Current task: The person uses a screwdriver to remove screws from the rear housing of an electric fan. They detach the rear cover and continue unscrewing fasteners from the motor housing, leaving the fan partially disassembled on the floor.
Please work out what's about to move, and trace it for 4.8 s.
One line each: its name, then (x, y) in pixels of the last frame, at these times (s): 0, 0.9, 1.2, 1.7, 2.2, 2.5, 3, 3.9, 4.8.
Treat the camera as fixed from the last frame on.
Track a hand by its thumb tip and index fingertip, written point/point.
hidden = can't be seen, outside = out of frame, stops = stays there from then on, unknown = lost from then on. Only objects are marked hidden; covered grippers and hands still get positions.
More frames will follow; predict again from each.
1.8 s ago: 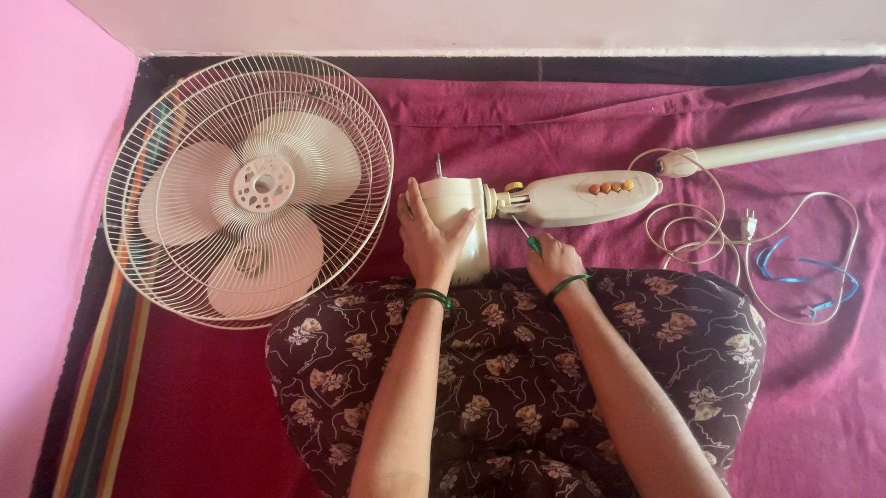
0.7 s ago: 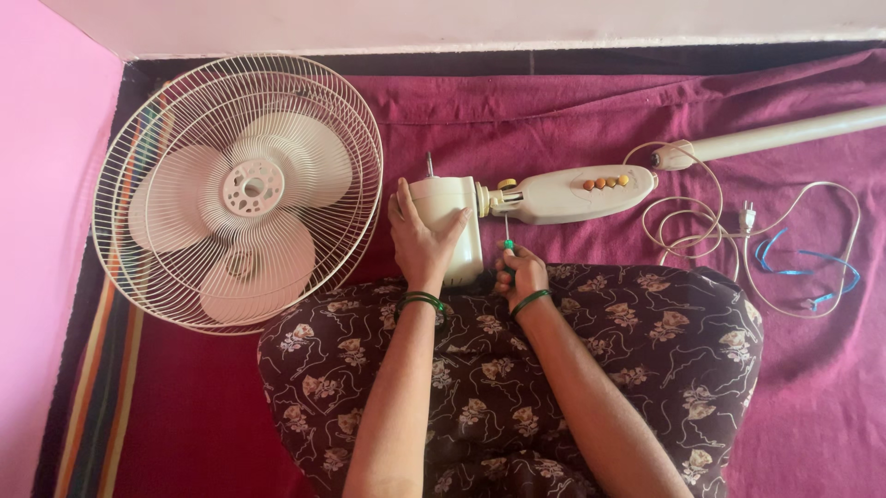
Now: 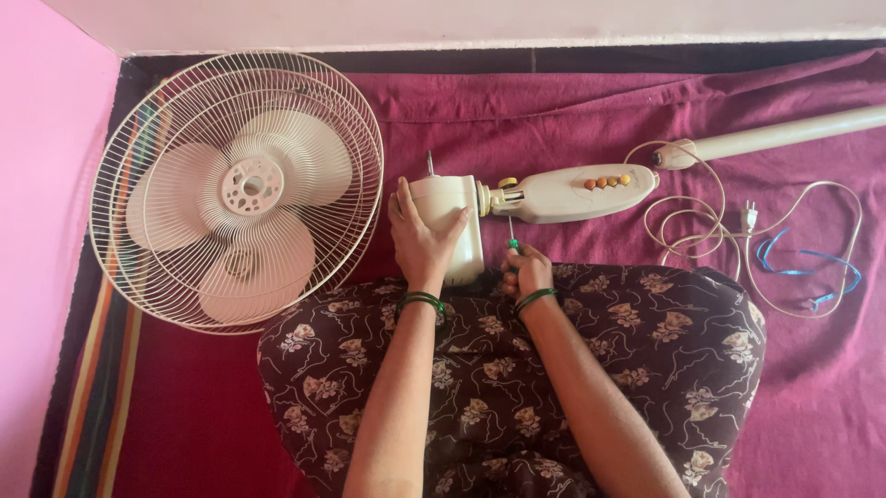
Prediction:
green-handled screwdriver: (514, 243) (510, 243) (511, 240) (552, 171) (560, 157) (571, 142) (709, 97) stops
left hand: (470, 211)/(399, 177) (487, 218)/(470, 187) (469, 211)/(485, 195) (485, 196)/(490, 189) (511, 181)/(492, 179) (516, 178)/(514, 173) (594, 183)/(549, 160) (601, 178)/(554, 159) (608, 178)/(573, 151)
right hand: (510, 251)/(508, 245) (509, 257)/(512, 239) (509, 253)/(506, 238) (553, 186)/(542, 173) (561, 172)/(550, 158) (569, 156)/(560, 139) (706, 117)/(695, 86) (715, 122)/(702, 88) (709, 125)/(700, 91)

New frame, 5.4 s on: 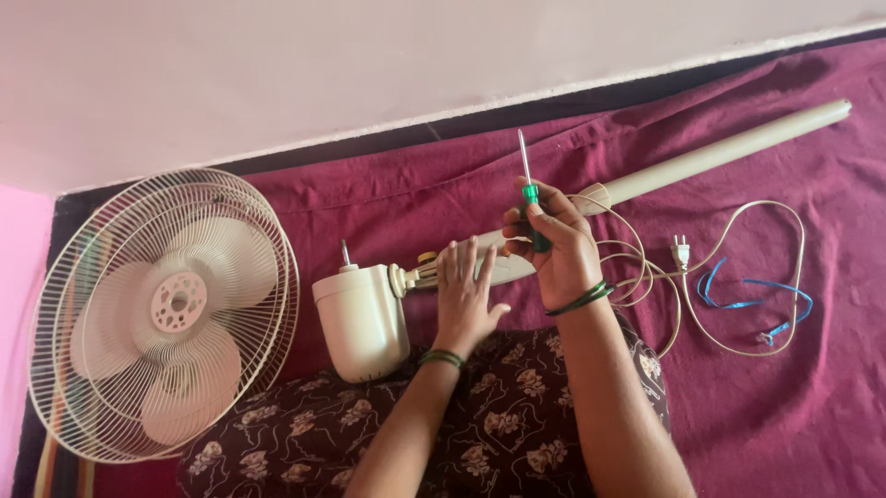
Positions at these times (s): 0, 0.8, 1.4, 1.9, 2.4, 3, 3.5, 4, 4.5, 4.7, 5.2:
green-handled screwdriver: (530, 192) (559, 210) (565, 216) (564, 204) (512, 204) (508, 214) (504, 226) (491, 257) (482, 276) (480, 276) (473, 265)
cream fan motor with control housing: (436, 271) (441, 272) (438, 299) (434, 303) (421, 257) (426, 270) (433, 282) (430, 277) (429, 278) (427, 272) (419, 255)
left hand: (508, 307)/(490, 243) (400, 324)/(328, 288) (322, 344)/(306, 335) (364, 408)/(298, 331) (340, 248)/(292, 251) (367, 311)/(280, 265) (407, 328)/(373, 275) (409, 293)/(369, 244) (400, 288)/(363, 243) (392, 272)/(353, 227) (380, 252)/(336, 207)
right hand: (533, 207)/(522, 184) (553, 218)/(557, 218) (569, 221)/(582, 224) (562, 211)/(572, 210) (506, 210)/(513, 203) (503, 223)/(503, 206) (499, 236)/(494, 215) (486, 266)/(487, 249) (481, 281)/(481, 262) (477, 284)/(476, 263) (475, 280)/(472, 257)

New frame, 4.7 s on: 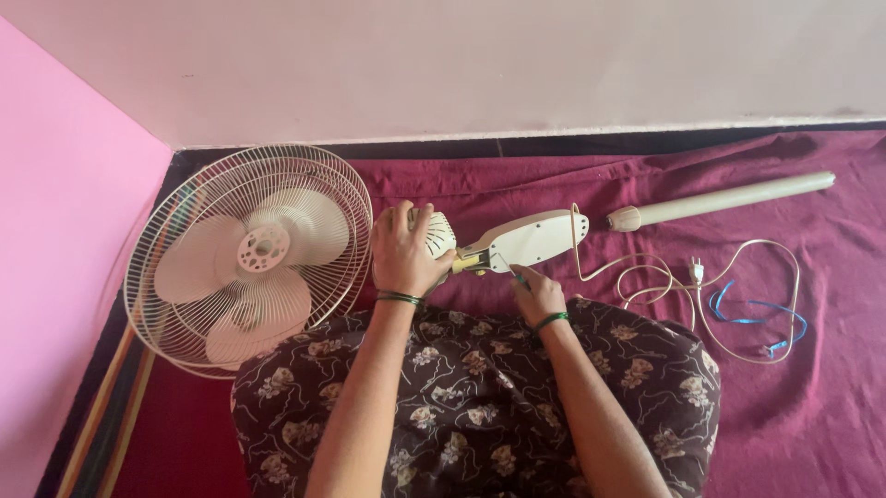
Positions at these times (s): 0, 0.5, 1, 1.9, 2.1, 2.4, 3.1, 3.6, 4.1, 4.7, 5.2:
green-handled screwdriver: (516, 275) (512, 265) (508, 268) (505, 233) (500, 233) (501, 231) (494, 229) (491, 214) (492, 213) (489, 216) (503, 228)
cream fan motor with control housing: (480, 256) (475, 242) (473, 243) (464, 239) stops
cream fan stand pole: (721, 199) (721, 199) (721, 199) (721, 199) (721, 199) (721, 199) (721, 199) (721, 199) (721, 199) (721, 199) (746, 204)
left hand: (449, 253)/(426, 208) (440, 235)/(414, 190) (438, 220)/(410, 186) (489, 254)/(480, 217) (489, 253)/(480, 220) (489, 253)/(480, 221) (487, 239)/(491, 219) (484, 227)/(485, 223) (482, 227)/(486, 222) (485, 226)/(489, 220) (493, 230)/(494, 224)
right hand: (514, 281)/(514, 264) (512, 277)/(512, 258) (510, 286)/(508, 257) (505, 236)/(503, 225) (502, 235)/(499, 226) (502, 234)/(500, 226) (503, 233)/(494, 226) (481, 206)/(480, 196) (473, 208)/(471, 190) (496, 193)/(487, 175) (674, 242)/(672, 213)

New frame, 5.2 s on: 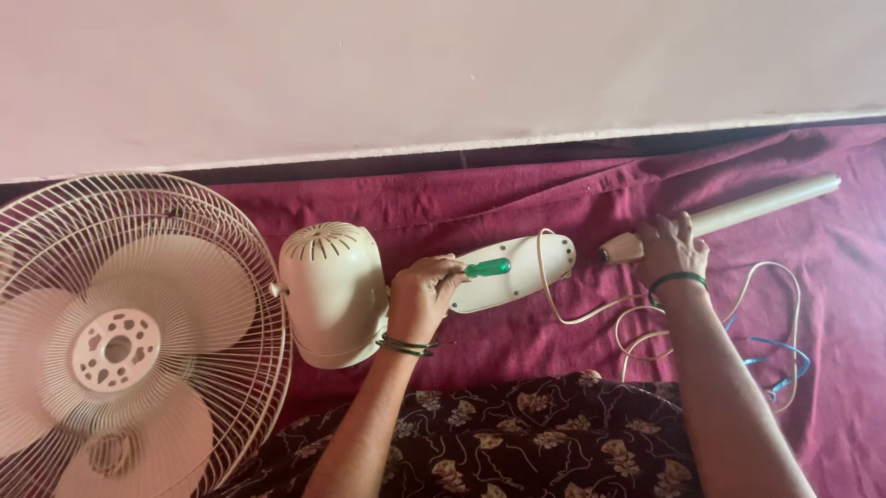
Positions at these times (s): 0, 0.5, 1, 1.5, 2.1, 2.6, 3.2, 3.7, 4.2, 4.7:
cream fan stand pole: (723, 216) (591, 187) (499, 202) stops
left hand: (464, 274)/(463, 266) (467, 283)/(467, 274) (462, 280)/(462, 271) (460, 281)/(461, 264) (449, 282)/(460, 263) (450, 287)/(460, 266) (456, 281)/(458, 266) (462, 275)/(459, 269) (458, 274)/(452, 272) (468, 275)/(452, 272)
right hand: (645, 254)/(641, 223) (498, 200)/(503, 170) (467, 194)/(454, 175) (477, 282)/(466, 263) (486, 274)/(471, 268) (476, 263)/(482, 253) (481, 291)/(431, 269) (468, 272)/(470, 272) (488, 292)/(461, 279) (472, 272)/(483, 264)

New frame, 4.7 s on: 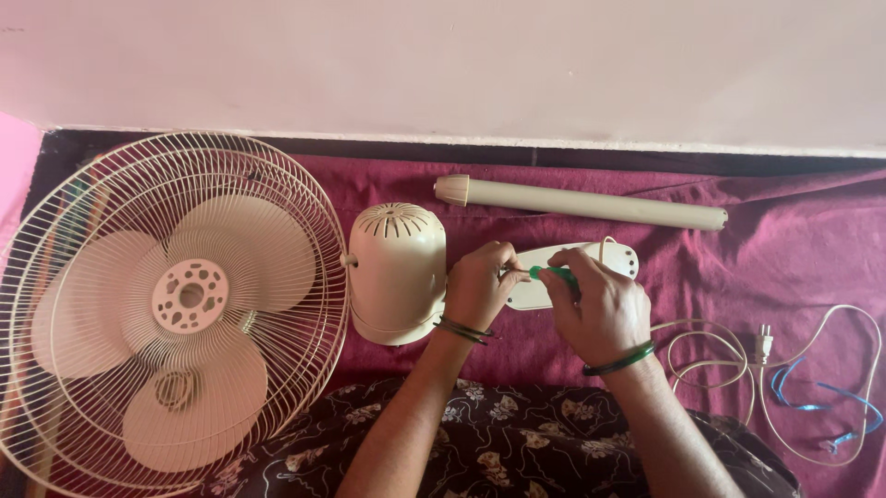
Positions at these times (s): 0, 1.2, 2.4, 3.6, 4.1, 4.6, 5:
right hand: (544, 270)/(556, 264) (562, 282)/(531, 273) (549, 265)/(554, 235) (544, 266)/(546, 230) (542, 275)/(528, 259) (542, 268)/(532, 242) (537, 269)/(529, 251)

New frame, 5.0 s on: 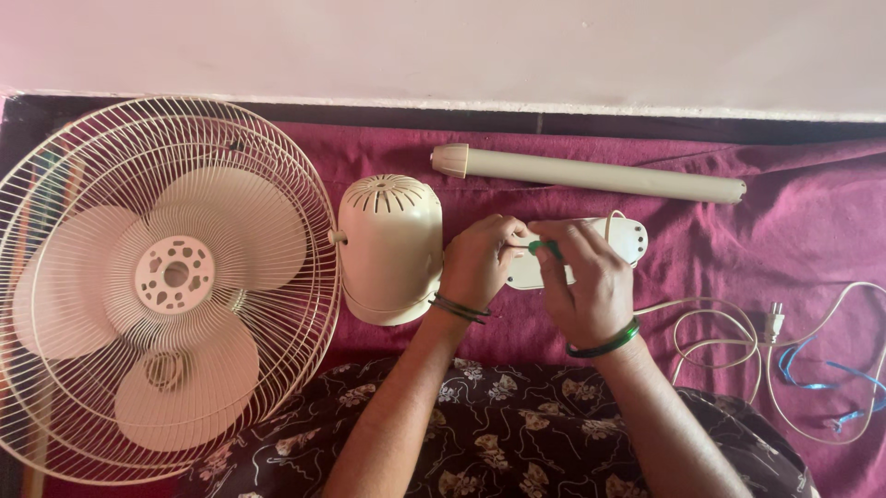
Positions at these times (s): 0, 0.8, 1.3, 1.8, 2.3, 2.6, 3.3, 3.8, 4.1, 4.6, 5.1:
right hand: (544, 244)/(536, 224) (543, 253)/(530, 225) (531, 252)/(531, 218) (539, 251)/(534, 230) (540, 246)/(550, 206) (540, 246)/(540, 219) (540, 247)/(550, 203) (539, 248)/(549, 206) (547, 248)/(543, 220) (542, 246)/(554, 200) (537, 249)/(551, 201)

